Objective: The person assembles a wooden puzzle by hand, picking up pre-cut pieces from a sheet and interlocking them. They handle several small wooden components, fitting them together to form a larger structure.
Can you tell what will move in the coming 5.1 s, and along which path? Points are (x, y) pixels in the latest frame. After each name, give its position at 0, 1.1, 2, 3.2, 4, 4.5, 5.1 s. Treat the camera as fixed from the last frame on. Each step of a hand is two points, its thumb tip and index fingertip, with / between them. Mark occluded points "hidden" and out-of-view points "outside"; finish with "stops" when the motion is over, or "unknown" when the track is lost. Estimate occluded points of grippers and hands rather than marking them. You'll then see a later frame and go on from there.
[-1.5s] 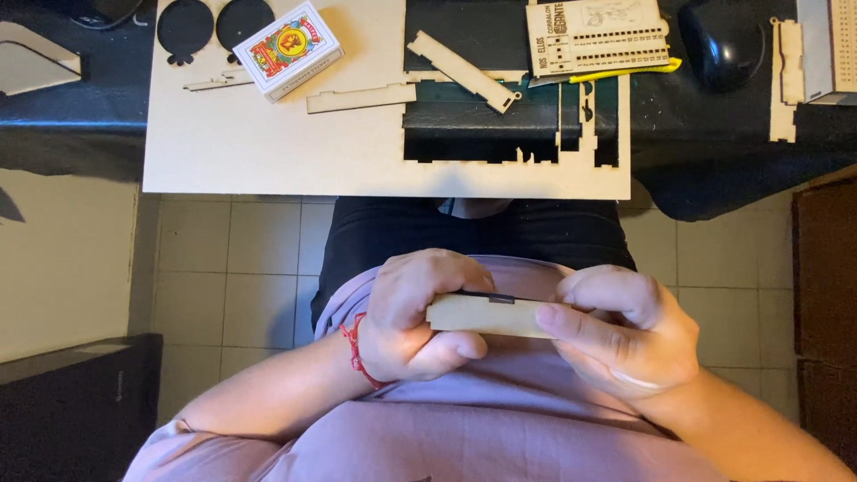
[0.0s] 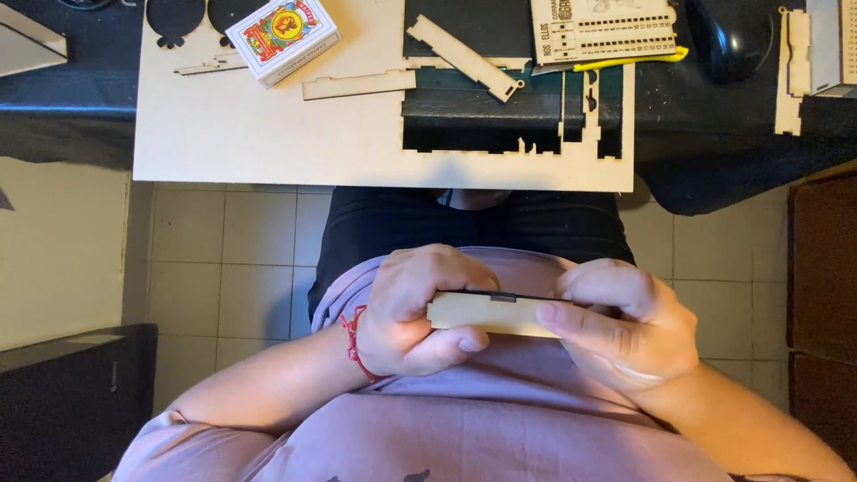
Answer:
small notched wooden strip: (501, 315) (498, 307) (507, 318) (505, 308) (511, 328) stops
left hand: (477, 337)/(486, 291) (485, 321)/(473, 298) (494, 343)/(481, 304) (461, 319)/(492, 282) (467, 345)/(498, 306) (480, 340)/(481, 317) (462, 342)/(494, 304)
right hand: (549, 324)/(566, 307) (561, 369)/(529, 263) (540, 336)/(512, 302) (553, 362)/(520, 275) (572, 374)/(525, 304) (561, 367)/(529, 316) (573, 391)/(527, 302)

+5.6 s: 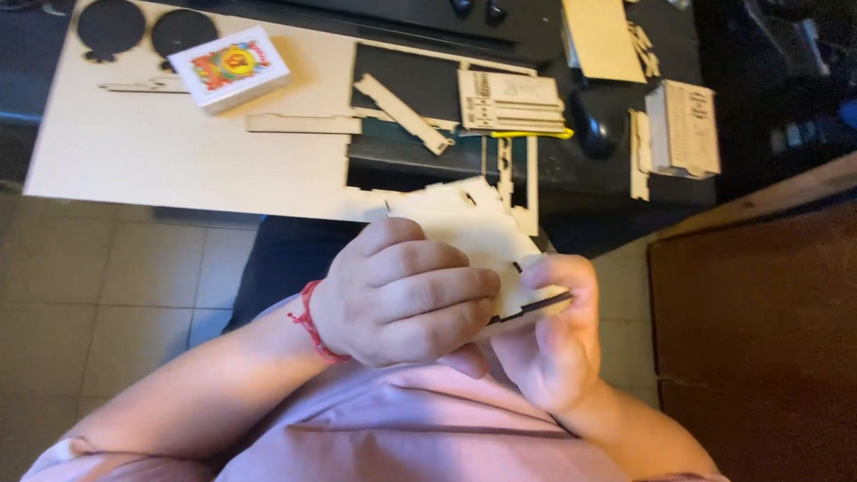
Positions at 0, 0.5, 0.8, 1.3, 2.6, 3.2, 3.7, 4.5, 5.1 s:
large slotted wooden panel: (475, 248) (545, 228) (530, 221) (508, 235) (476, 235) (482, 248) (558, 192) (490, 243) (547, 252)
small notched wooden strip: (520, 316) (543, 335) (510, 335) (493, 342) (477, 295) (481, 306) (481, 299) (421, 225) (472, 181)
left hand: (470, 362)/(489, 308) (489, 386)/(514, 252) (487, 343)/(515, 282) (473, 351)/(491, 300) (475, 329)/(466, 259) (475, 335)/(474, 281) (443, 288)/(430, 235) (419, 185)/(438, 202) (473, 159)/(474, 193)
right hand: (551, 327)/(540, 277) (582, 347)/(589, 320) (532, 340)/(519, 280) (525, 328)/(497, 311) (532, 276)/(501, 265) (522, 285)/(505, 278) (505, 312)/(499, 281) (589, 262)/(517, 200) (581, 268)/(558, 207)

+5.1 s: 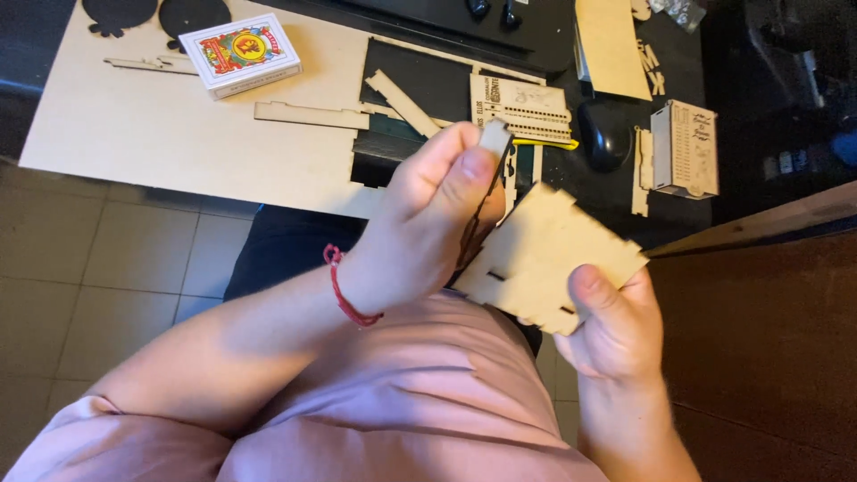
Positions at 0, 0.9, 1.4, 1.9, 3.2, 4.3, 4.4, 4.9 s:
large slotted wooden panel: (552, 258) (602, 260) (602, 264) (601, 268) (602, 298) (593, 278) (594, 280) (589, 292)
small notched wooden strip: (487, 181) (552, 211) (552, 214) (548, 218) (555, 245) (540, 222) (540, 224) (541, 241)
left hand: (490, 159)/(487, 194) (549, 172)/(521, 223) (549, 177)/(520, 226) (548, 183)/(531, 233) (549, 227)/(535, 261) (536, 199)/(513, 243) (537, 201)/(515, 245) (537, 218)/(517, 261)
right hand: (586, 275)/(564, 214) (640, 280)/(620, 205) (640, 284)/(618, 209) (640, 286)/(611, 214) (648, 328)/(630, 281) (631, 298)/(618, 229) (630, 301)/(613, 236) (622, 308)/(607, 260)

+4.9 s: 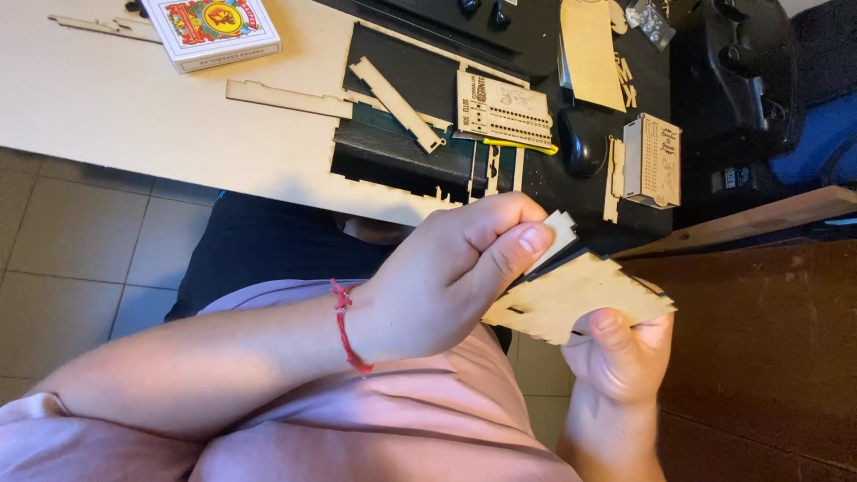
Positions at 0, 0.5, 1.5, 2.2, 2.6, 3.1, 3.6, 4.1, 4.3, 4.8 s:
large slotted wooden panel: (573, 299) (571, 293) (576, 301) (581, 300) (578, 297) (549, 307) (548, 309) stops
small notched wooden strip: (542, 250) (540, 250) (549, 263) (556, 263) (547, 268) (514, 283) (507, 286) (501, 290) stops
left hand: (541, 227)/(515, 269) (530, 233)/(520, 271) (503, 318)/(579, 224) (531, 304)/(578, 220) (535, 280)/(579, 213) (506, 290)/(543, 235) (499, 299)/(522, 240) (492, 300)/(521, 249) (491, 300)/(521, 248) (488, 306)/(514, 246)
right hand: (606, 316)/(591, 267) (600, 310)/(583, 266) (597, 316)/(577, 275) (600, 316)/(582, 272) (605, 309)/(577, 251) (571, 301)/(540, 265) (575, 308)/(548, 265) (572, 313)/(547, 273) (575, 314)/(553, 275) (571, 318)/(551, 280)

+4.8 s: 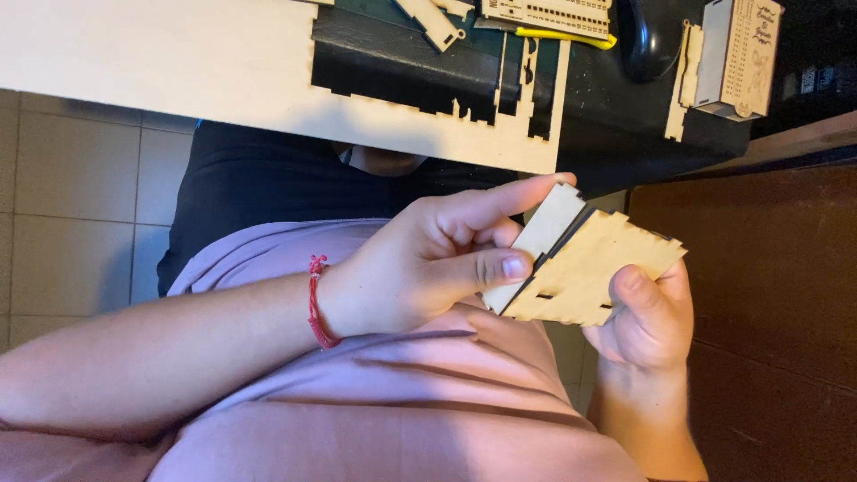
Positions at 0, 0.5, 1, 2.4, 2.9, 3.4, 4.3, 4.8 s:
large slotted wooden panel: (589, 269) (574, 266) (570, 264) (492, 289) (483, 318) stops
small notched wooden strip: (534, 245) (520, 237) (521, 223) (549, 212) (533, 247) (512, 249) (511, 230) (510, 247)
left hand: (521, 268)/(558, 183) (508, 261)/(542, 184) (502, 260)/(530, 178) (501, 228)/(579, 204) (519, 264)/(529, 265) (460, 297)/(476, 217) (465, 289)/(471, 246) (457, 288)/(460, 257)
right hand: (628, 276)/(600, 224) (609, 278)/(589, 239) (596, 278)/(582, 238) (541, 363)/(499, 255) (564, 268)/(546, 222) (557, 295)/(545, 261) (523, 294)/(564, 224) (523, 299)/(550, 254)

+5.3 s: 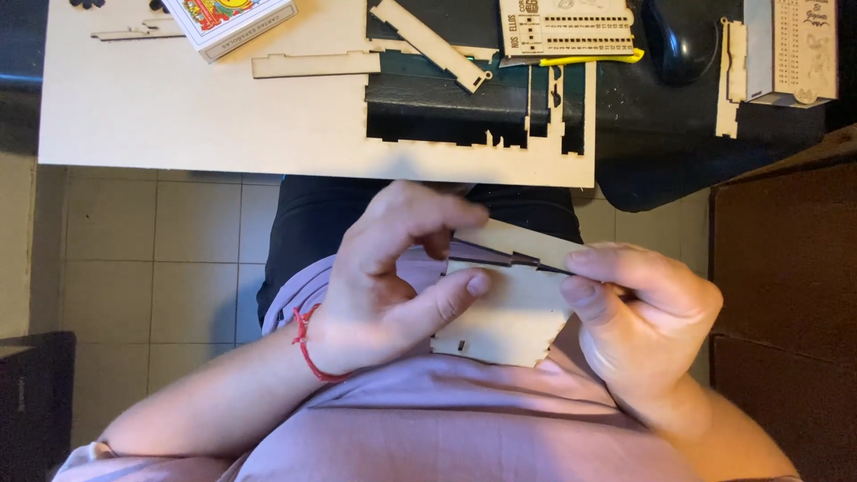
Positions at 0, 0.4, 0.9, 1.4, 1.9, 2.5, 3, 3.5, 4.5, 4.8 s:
large slotted wooden panel: (506, 313) (506, 309) (507, 304) (502, 311) (492, 319) (489, 309) (480, 305) stops
small notched wooden strip: (525, 246) (528, 246) (525, 239) (521, 246) (510, 258) (508, 250) (499, 242) (506, 246) (501, 240) (499, 239)
left hand: (482, 279)/(482, 218) (481, 270)/(498, 237) (465, 256)/(492, 227) (463, 261)/(486, 241) (446, 262)/(478, 249) (486, 278)/(489, 243) (466, 269)/(475, 235) (474, 267)/(486, 241) (483, 267)/(486, 220) (468, 268)/(478, 221)
right hand: (570, 285)/(582, 264) (579, 274)/(577, 248) (575, 266)/(576, 241) (567, 277)/(574, 250) (539, 295)/(544, 260) (530, 282)/(538, 253) (545, 271)/(541, 252) (548, 272)/(538, 256) (546, 267)/(537, 252) (544, 270)/(534, 248)

